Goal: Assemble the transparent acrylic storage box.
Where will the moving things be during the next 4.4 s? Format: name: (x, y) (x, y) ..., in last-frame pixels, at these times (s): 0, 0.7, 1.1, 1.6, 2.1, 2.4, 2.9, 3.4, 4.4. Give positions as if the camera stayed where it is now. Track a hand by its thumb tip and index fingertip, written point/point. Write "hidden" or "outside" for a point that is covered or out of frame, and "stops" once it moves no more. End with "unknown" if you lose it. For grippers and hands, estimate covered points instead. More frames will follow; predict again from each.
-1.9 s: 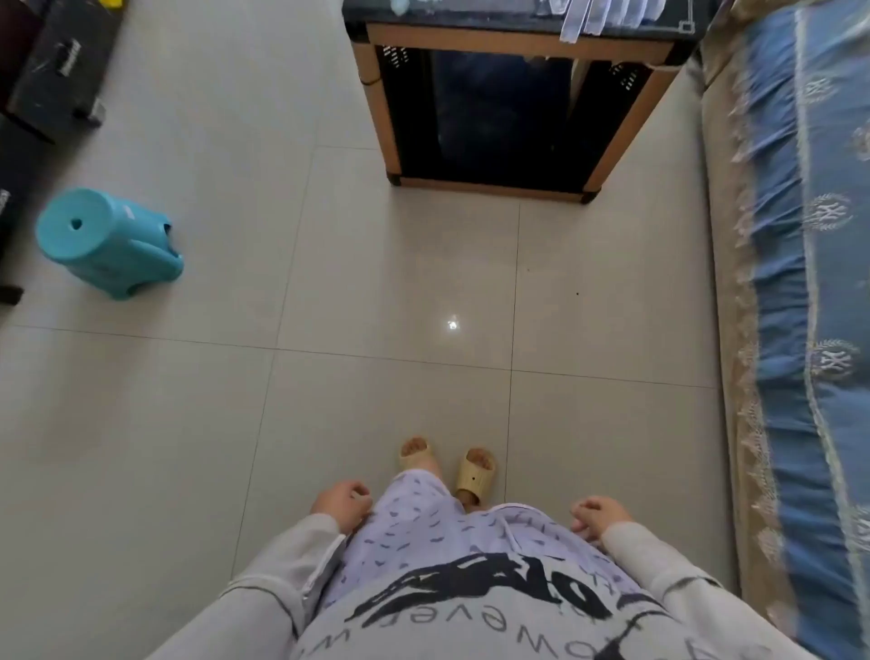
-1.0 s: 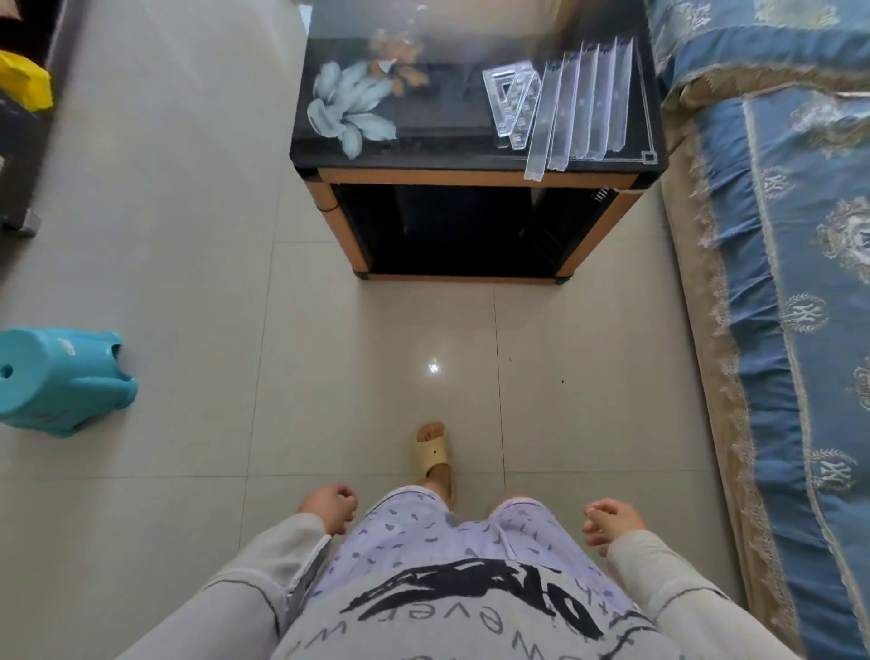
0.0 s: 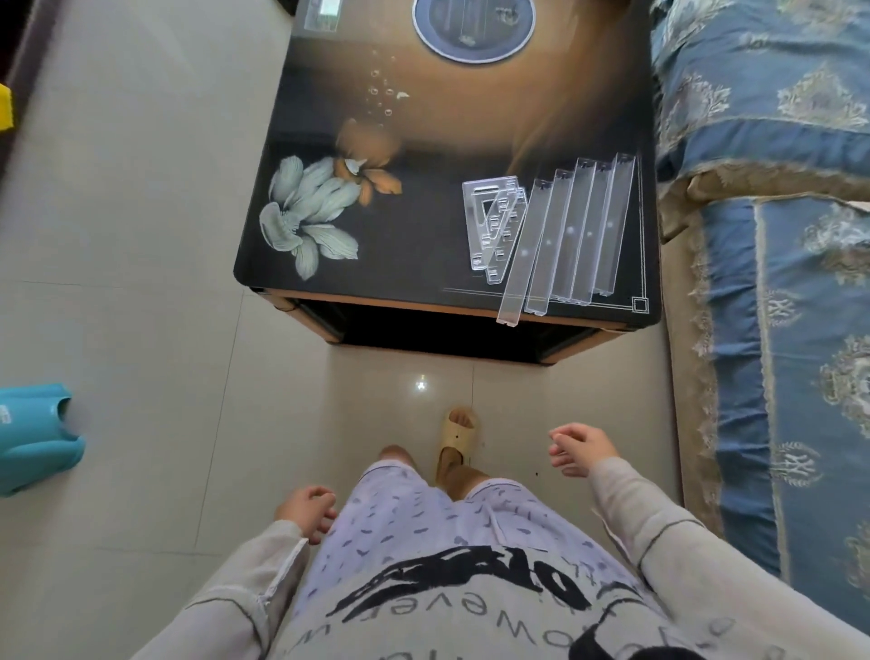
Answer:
clear acrylic side panel: (485, 222) (485, 222) (485, 222) (481, 219) (468, 214) (412, 233) (378, 220) stops
clear acrylic shelf strip: (525, 252) (525, 252) (525, 252) (525, 252) (527, 251) (519, 235) (450, 251) (469, 270) (464, 275)
left hand: (328, 498)/(335, 497) (390, 367)/(398, 370) (469, 239)/(464, 243) (510, 224)/(483, 210) (489, 219)/(472, 213) (422, 236)/(416, 228) (385, 219)/(379, 214) (378, 217)/(374, 209) (378, 220)/(375, 210)
right hand: (556, 438)/(552, 437) (556, 386)/(550, 383) (534, 305)/(528, 298) (526, 262)/(520, 269) (515, 246)/(520, 251) (514, 231)/(513, 240) (453, 260)/(456, 266) (468, 281)/(454, 256) (463, 283)/(448, 260)

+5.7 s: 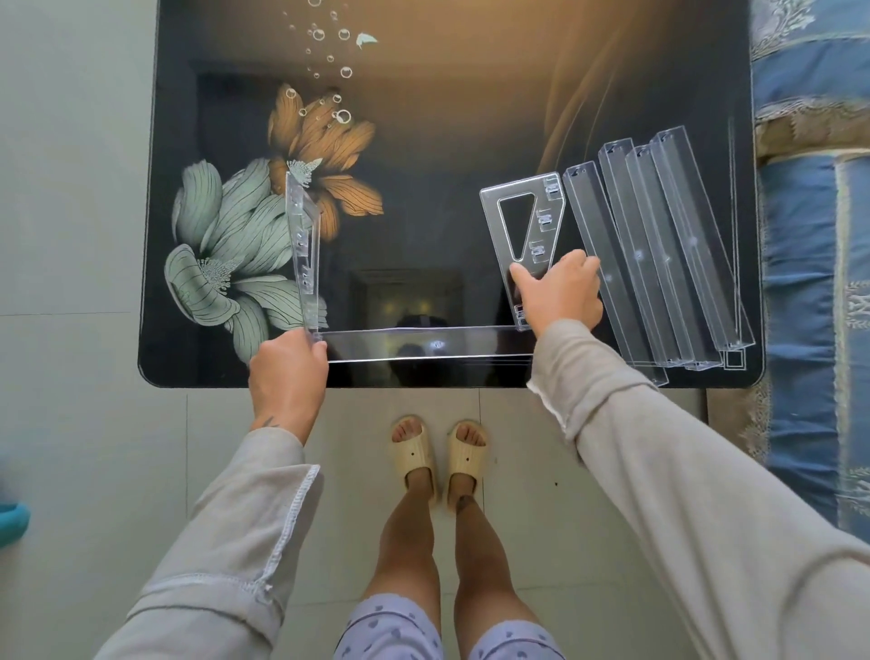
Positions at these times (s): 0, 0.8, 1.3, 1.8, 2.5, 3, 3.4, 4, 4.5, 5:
clear acrylic side panel: (527, 242) (504, 229) (614, 247) (582, 269) (566, 270) (569, 270) (569, 269) (575, 262) stops
clear acrylic shelf strip: (608, 272) (608, 272) (608, 272) (608, 272) (608, 272) (608, 272) (608, 272) (612, 271) (616, 255) (506, 272)
left hand: (316, 336)/(309, 352) (312, 337)/(308, 358) (433, 340)/(414, 331) (509, 353)/(514, 318) (515, 356)/(518, 318) (512, 356)/(523, 321) (511, 362)/(521, 328) (521, 377)/(530, 332) (375, 327)/(357, 289) (321, 313)/(313, 291)
right hand: (517, 261)/(562, 266) (512, 235)/(560, 230) (604, 250)/(631, 254) (585, 282)/(588, 274) (573, 289)/(574, 298) (574, 291)/(576, 301) (569, 292)/(571, 302) (616, 284)/(612, 289) (620, 268)/(616, 280) (508, 302)/(514, 307)

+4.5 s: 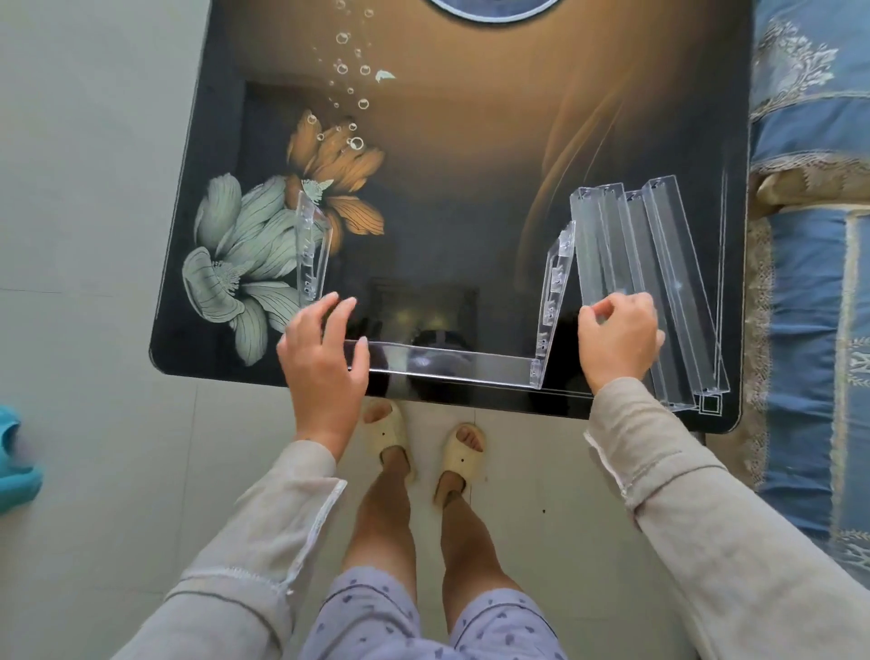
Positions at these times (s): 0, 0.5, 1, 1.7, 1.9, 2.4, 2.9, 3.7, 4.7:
clear acrylic shelf strip: (598, 293) (482, 299) (442, 329) (428, 327) stops
clear acrylic shelf strip: (625, 286) (625, 286) (625, 286) (625, 286) (625, 286) (625, 286) (625, 286) (625, 286) (583, 236)
left hand: (359, 339)/(346, 304) (313, 322)/(310, 300) (289, 336)/(306, 307) (294, 321)/(314, 305) (296, 319)/(319, 319) (307, 305)/(301, 332) (312, 304)/(302, 330) (316, 302)/(306, 318) (314, 311)/(305, 304)
right hand: (596, 306)/(592, 317) (478, 329)/(482, 334) (441, 353)/(418, 309) (427, 349)/(413, 311) (427, 350)/(414, 314) (434, 347)/(414, 313) (543, 349)/(559, 332) (544, 340)/(544, 343) (581, 267)/(585, 268)

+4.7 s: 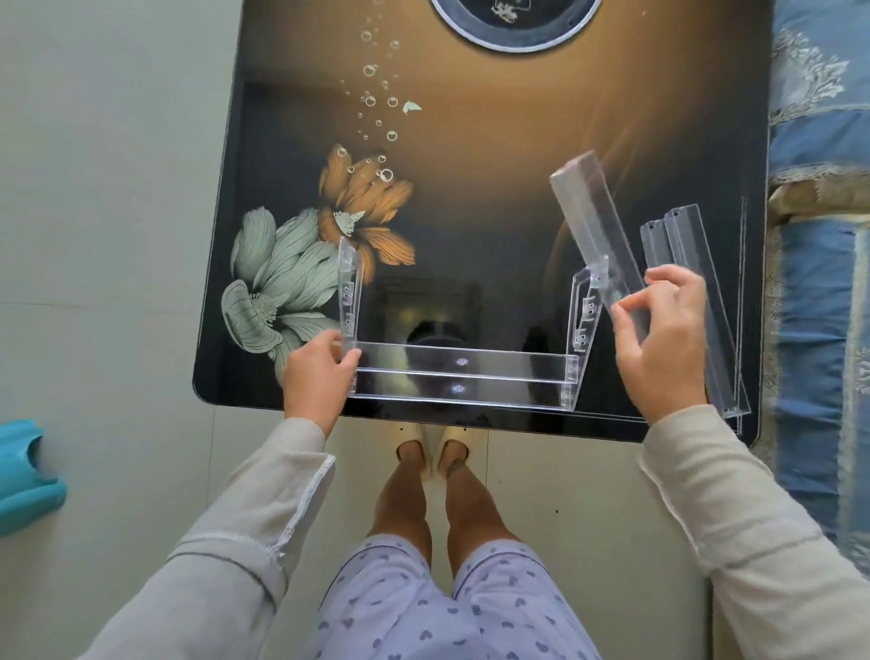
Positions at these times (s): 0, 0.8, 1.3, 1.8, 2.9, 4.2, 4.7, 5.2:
clear acrylic shelf strip: (618, 279) (468, 329) stops
clear acrylic shelf strip: (661, 259) (661, 259) (661, 259) (661, 259) (661, 259) (677, 312) (680, 307) (492, 303)
left hand: (356, 346)/(344, 338) (333, 337)/(340, 313) (339, 331)/(342, 315) (345, 320)/(345, 336) (349, 318)/(346, 331) (352, 318)/(345, 314) (339, 336)/(345, 317) (337, 329)/(336, 286)
right hand: (618, 310)/(621, 311) (472, 355)/(455, 317) (467, 348)/(452, 312) (540, 333)/(546, 311) (593, 337)/(583, 340) (683, 333)/(695, 326) (678, 336)/(677, 344) (513, 320)/(508, 316)

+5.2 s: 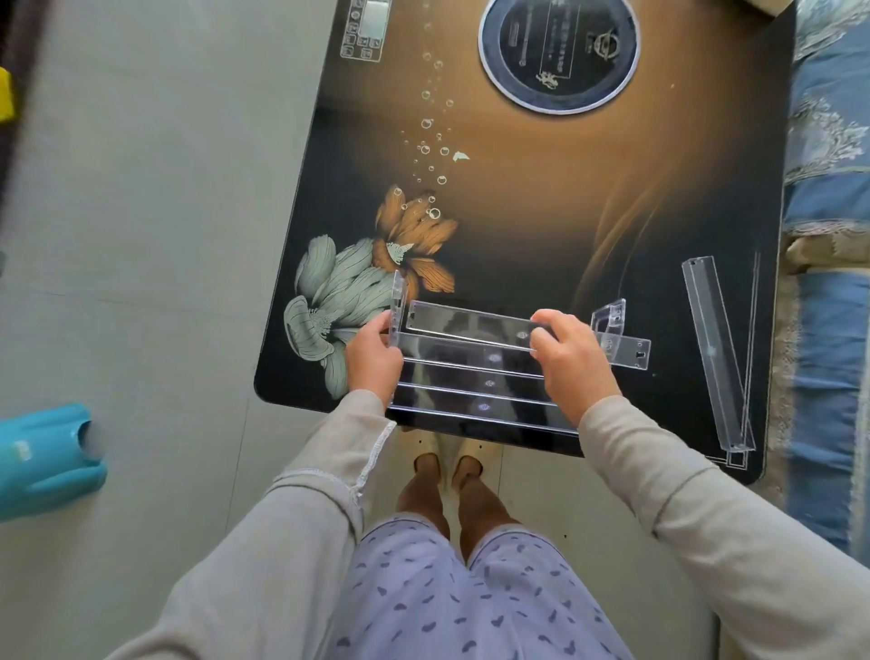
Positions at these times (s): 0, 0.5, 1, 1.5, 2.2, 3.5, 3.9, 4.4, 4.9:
clear acrylic shelf strip: (525, 335) (504, 330) stops
clear acrylic shelf strip: (716, 352) (716, 352) (716, 352) (716, 352) (716, 352) (718, 344) (695, 354) (532, 306) (509, 301)
left hand: (389, 346)/(389, 309) (380, 332)/(391, 308) (393, 316)/(391, 308) (399, 308)/(394, 323) (400, 308)/(394, 321) (404, 313)/(393, 315) (391, 314)/(393, 299) (382, 300)/(393, 285) (375, 295)/(395, 285)
right hand: (541, 350)/(537, 347) (525, 354)/(520, 342) (521, 354)/(516, 337) (526, 350)/(525, 336) (621, 344)/(616, 340) (703, 377)/(742, 353) (687, 373)/(710, 365) (548, 321)/(540, 284) (521, 315)/(515, 278)

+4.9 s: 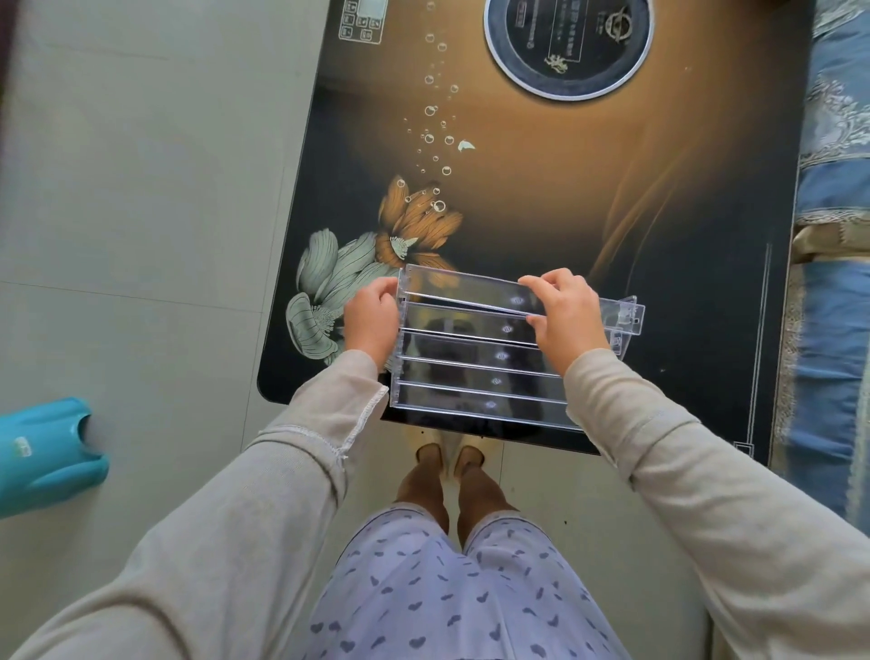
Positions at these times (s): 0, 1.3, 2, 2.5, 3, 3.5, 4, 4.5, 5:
clear acrylic side panel: (620, 340) (620, 340) (620, 340) (612, 357) (611, 361) stops
left hand: (381, 295)/(401, 283) (383, 294)/(401, 278) (404, 278)/(406, 299) (403, 278)/(403, 302) (407, 275)/(404, 292) (407, 281)/(401, 283) (407, 285)/(412, 304) (349, 446)/(364, 446) (297, 486)/(313, 479)
right hand: (531, 314)/(524, 276) (527, 311)/(520, 273) (536, 310)/(540, 262) (631, 318)/(629, 310) (630, 321)/(622, 316) (630, 314)/(626, 320) (631, 315)/(626, 321) (610, 498)/(604, 509) (575, 498)/(569, 511)

